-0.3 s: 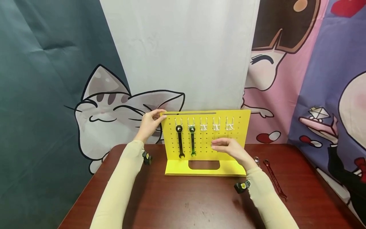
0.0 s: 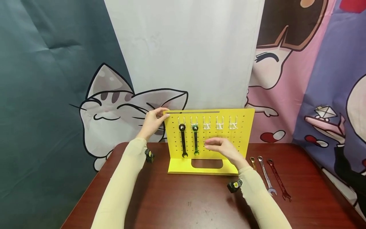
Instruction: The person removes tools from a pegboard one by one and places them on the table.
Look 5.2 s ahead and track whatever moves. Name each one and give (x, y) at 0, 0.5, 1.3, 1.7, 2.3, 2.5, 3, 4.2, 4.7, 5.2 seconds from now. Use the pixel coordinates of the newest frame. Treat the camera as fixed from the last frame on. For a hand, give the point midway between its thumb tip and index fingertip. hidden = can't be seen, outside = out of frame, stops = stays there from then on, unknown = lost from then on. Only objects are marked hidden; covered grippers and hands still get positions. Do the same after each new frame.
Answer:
green wrench: (196, 140) (196, 140) (195, 140) (197, 141) (197, 141) (197, 141) (198, 143) (224, 130) (250, 124) (265, 125)
right hand: (205, 145) (200, 145) (194, 142) (195, 141) (196, 142) (196, 142) (196, 143) (222, 129) (249, 122) (264, 123)

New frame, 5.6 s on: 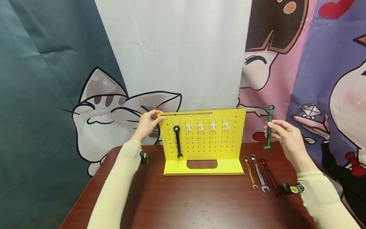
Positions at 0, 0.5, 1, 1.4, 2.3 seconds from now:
green wrench: (269, 128) (281, 137) (286, 150) (284, 159) (279, 167)
right hand: (269, 124) (281, 130) (282, 142) (281, 153) (278, 161)

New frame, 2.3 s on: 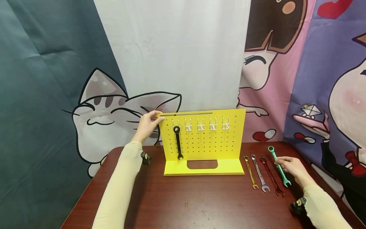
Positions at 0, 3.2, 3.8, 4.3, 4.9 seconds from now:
right hand: (278, 161) (277, 169) (277, 169) (277, 162) (260, 144)

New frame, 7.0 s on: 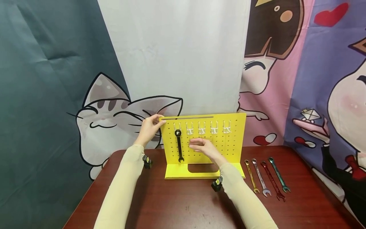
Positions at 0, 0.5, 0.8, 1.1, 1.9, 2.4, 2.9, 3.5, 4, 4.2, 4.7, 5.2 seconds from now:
black wrench: (180, 146) (180, 146) (180, 146) (180, 146) (180, 147) (179, 147) (181, 147) (200, 134) (235, 126) (245, 124) (273, 125) (288, 132)
right hand: (189, 144) (182, 145) (180, 144) (178, 145) (178, 145) (178, 145) (179, 146) (199, 133) (235, 124) (245, 121) (272, 121) (288, 127)

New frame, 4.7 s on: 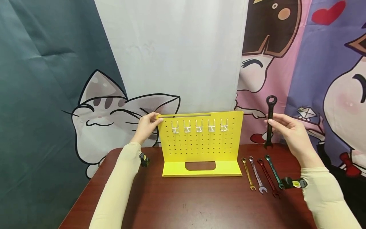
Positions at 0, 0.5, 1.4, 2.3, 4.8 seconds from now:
black wrench: (270, 123) (284, 130) (286, 149) (284, 162) (284, 172)
right hand: (269, 119) (285, 125) (284, 142) (283, 156) (284, 171)

